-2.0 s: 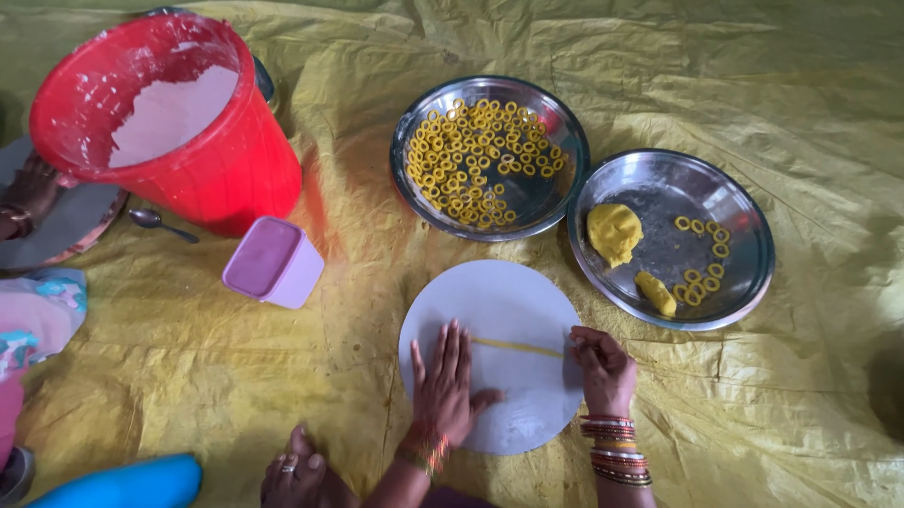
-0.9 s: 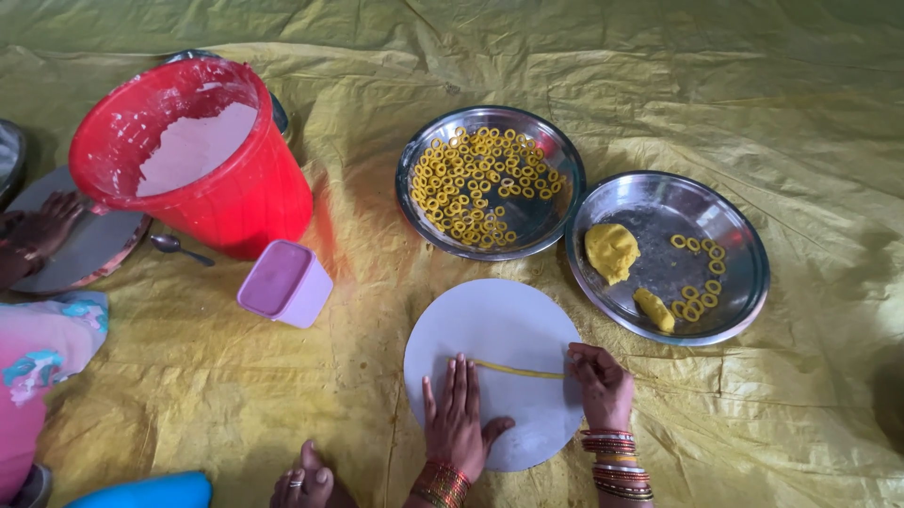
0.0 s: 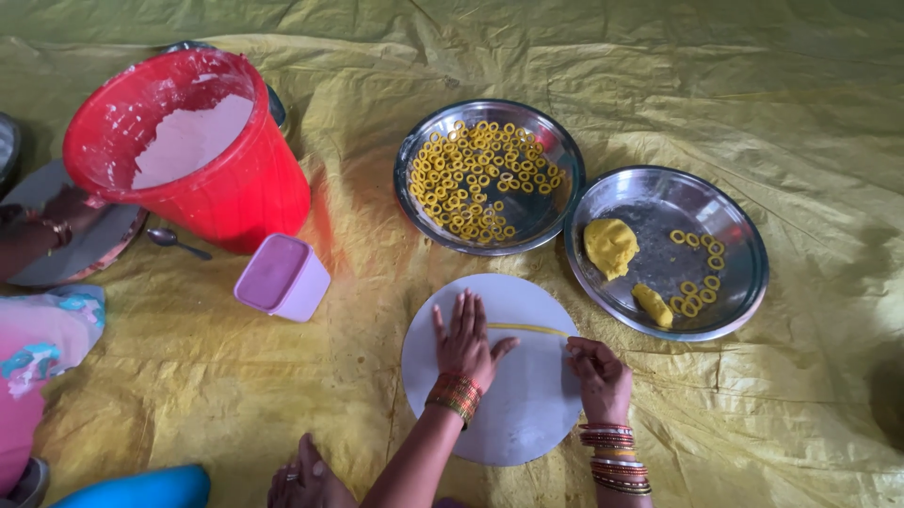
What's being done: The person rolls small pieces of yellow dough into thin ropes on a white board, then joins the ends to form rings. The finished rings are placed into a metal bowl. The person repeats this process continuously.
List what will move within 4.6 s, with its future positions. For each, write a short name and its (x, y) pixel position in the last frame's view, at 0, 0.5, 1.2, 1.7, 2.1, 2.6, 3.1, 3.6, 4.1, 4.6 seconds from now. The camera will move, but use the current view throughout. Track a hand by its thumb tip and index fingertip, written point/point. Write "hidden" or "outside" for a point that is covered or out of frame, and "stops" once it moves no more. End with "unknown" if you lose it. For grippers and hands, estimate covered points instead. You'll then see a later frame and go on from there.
thin yellow dough rope: (508, 326) (508, 339) (507, 342) (505, 355) (507, 349) (502, 334) (504, 335) (516, 376) (508, 372) (517, 347)
left hand: (519, 338)/(476, 294) (568, 414)/(524, 346) (577, 391)/(535, 328) (575, 425)/(537, 355) (574, 420)/(541, 349) (591, 374)/(554, 312) (593, 381)/(558, 319) (557, 452)/(513, 376) (554, 441)/(513, 367) (547, 366)/(504, 307)
right hand: (581, 355)/(573, 341) (581, 351)/(576, 339) (588, 351)/(582, 339) (590, 348)/(584, 337) stops

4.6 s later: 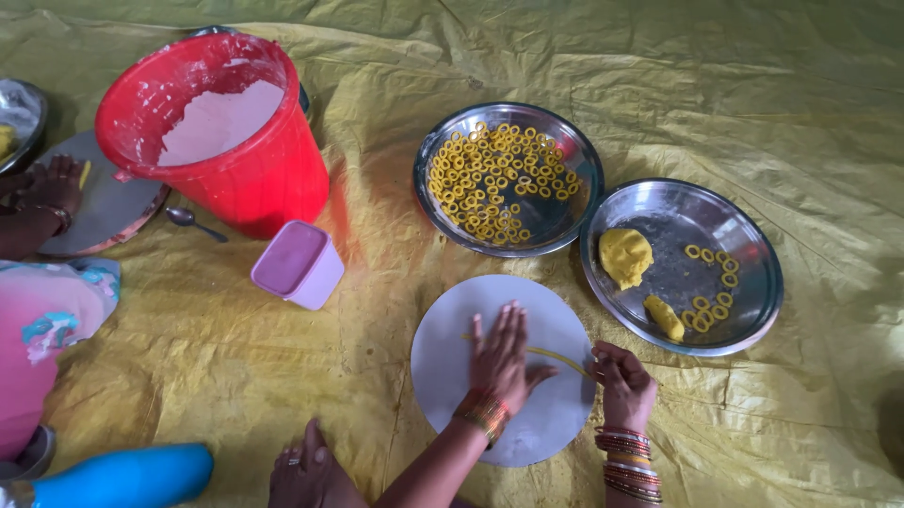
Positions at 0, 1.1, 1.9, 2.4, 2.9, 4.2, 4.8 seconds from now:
thin yellow dough rope: (530, 350) (522, 359) (533, 365) (530, 368) (527, 358) (532, 365) (522, 373)
left hand: (559, 370)/(519, 309) (527, 400)/(481, 338) (568, 426)/(524, 353) (562, 429)/(521, 355) (524, 371)/(473, 318) (563, 400)/(521, 339) (583, 451)/(547, 375)

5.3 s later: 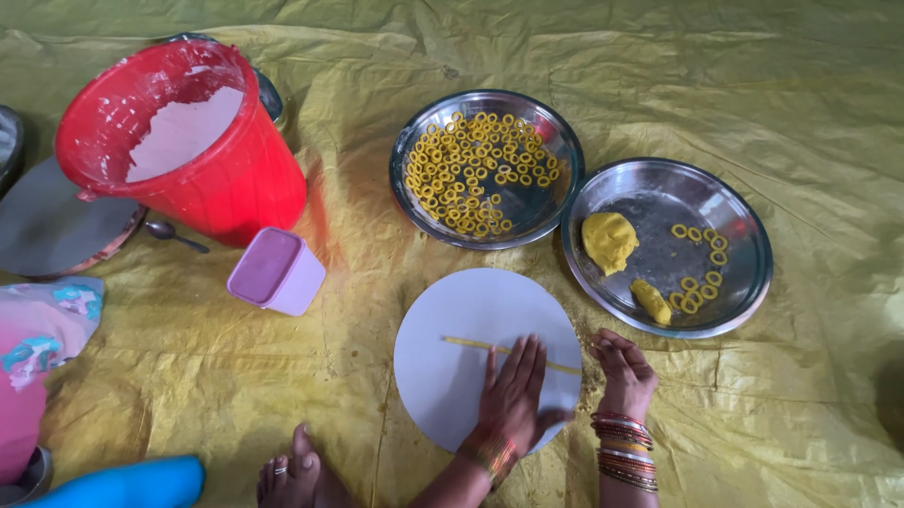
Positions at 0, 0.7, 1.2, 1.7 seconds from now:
thin yellow dough rope: (508, 351) (504, 372) (482, 359) (478, 356)
left hand: (575, 416)/(539, 346) (450, 358)/(450, 358) (432, 343)/(434, 337) (552, 393)/(521, 319)

